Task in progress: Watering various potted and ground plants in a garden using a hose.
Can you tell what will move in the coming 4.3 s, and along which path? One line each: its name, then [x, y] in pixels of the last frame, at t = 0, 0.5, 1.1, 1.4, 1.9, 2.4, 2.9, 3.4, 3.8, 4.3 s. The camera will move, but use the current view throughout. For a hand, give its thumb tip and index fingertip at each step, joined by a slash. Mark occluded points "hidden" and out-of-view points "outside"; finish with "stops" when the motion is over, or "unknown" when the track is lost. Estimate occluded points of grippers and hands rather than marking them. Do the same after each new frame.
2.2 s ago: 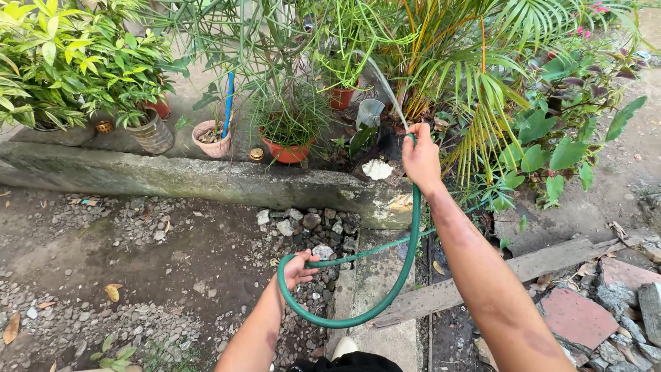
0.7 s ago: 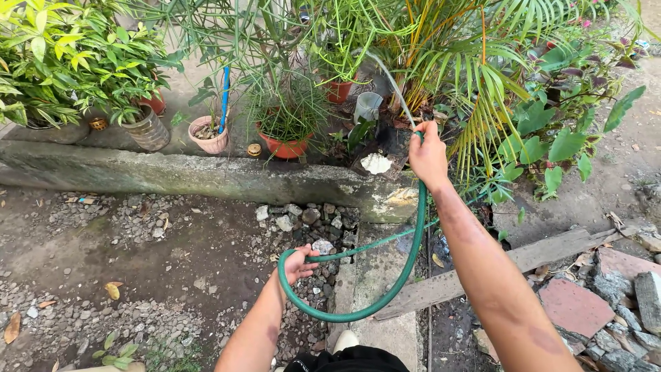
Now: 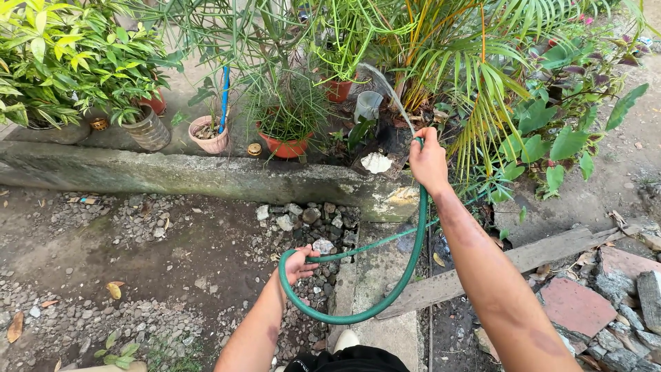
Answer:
green garden hose: [391, 298] [392, 298] [403, 300] [413, 293] [444, 277] [430, 301] [393, 295] [333, 308] [227, 304] [189, 298]
left hand: [309, 246]/[319, 253] [310, 247]/[319, 254] [316, 248]/[323, 254] [318, 245]/[325, 251] [324, 238]/[331, 247] [317, 247]/[323, 253] [293, 262]/[299, 263] [254, 286]/[261, 294] [131, 345]/[146, 345] [104, 308]/[117, 312]
right hand: [415, 141]/[418, 137] [412, 142]/[414, 139] [446, 162]/[450, 159] [464, 149]/[468, 145] [515, 103]/[520, 98] [461, 158]/[465, 153] [363, 148]/[364, 142] [317, 148]/[320, 143] [256, 162]/[261, 158] [186, 156]/[192, 152]

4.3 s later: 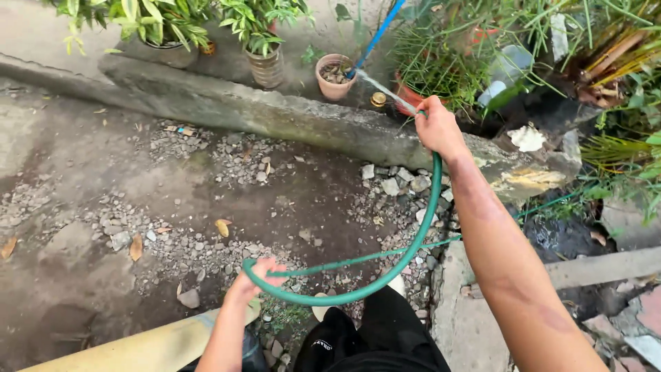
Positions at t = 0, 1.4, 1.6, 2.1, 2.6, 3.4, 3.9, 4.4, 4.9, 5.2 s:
green garden hose: [393, 273] [364, 138] [352, 127] [351, 126] [356, 128] [357, 78] [358, 53] stops
left hand: [272, 258]/[278, 263] [283, 113]/[286, 125] [275, 105]/[281, 113] [279, 97]/[284, 108] [281, 99]/[285, 110] [286, 107]/[290, 117] [286, 108]/[292, 119] stops
right hand: [418, 114]/[421, 109] [367, 29]/[368, 28] [363, 23]/[364, 22] [366, 21]/[369, 24] [379, 20]/[381, 24] outside outside outside stops

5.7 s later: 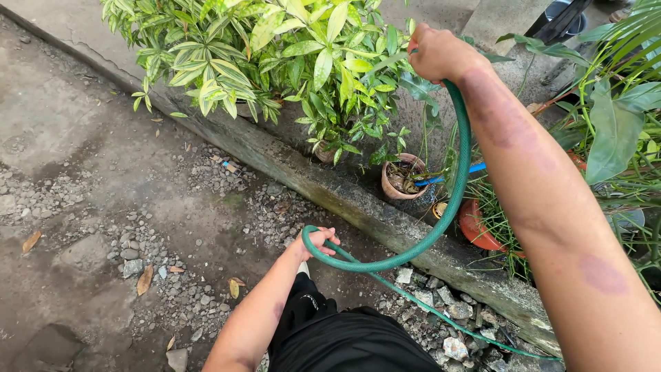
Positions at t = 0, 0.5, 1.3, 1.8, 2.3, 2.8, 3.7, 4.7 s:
green garden hose: [438, 230] [407, 260] [374, 252] [377, 258] [379, 257] [381, 256] [384, 252] [385, 251]
left hand: [333, 228]/[334, 240] [328, 230]/[332, 242] [319, 242]/[323, 252] [319, 241]/[324, 252] [320, 240]/[326, 250] stops
right hand: [415, 56]/[417, 48] [358, 101]/[357, 93] [287, 89]/[288, 77] [291, 94]/[293, 81] [293, 91]/[294, 79] [296, 90]/[297, 77] [297, 84]/[297, 71] [297, 82]/[297, 69]

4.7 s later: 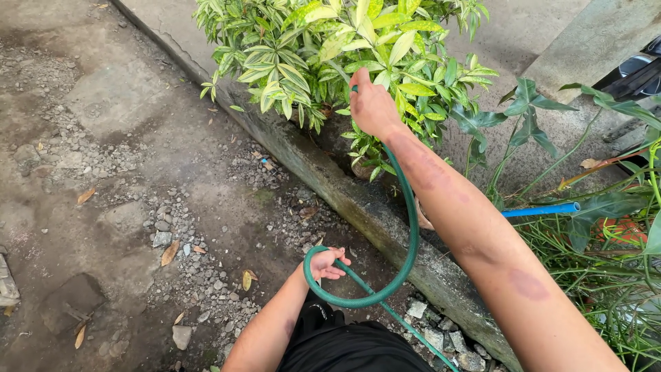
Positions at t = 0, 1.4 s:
green garden hose: [404, 274] [474, 280]
left hand: [342, 248]/[347, 259] [377, 238]/[377, 250]
right hand: [353, 94]/[355, 82] [505, 77]/[501, 73]

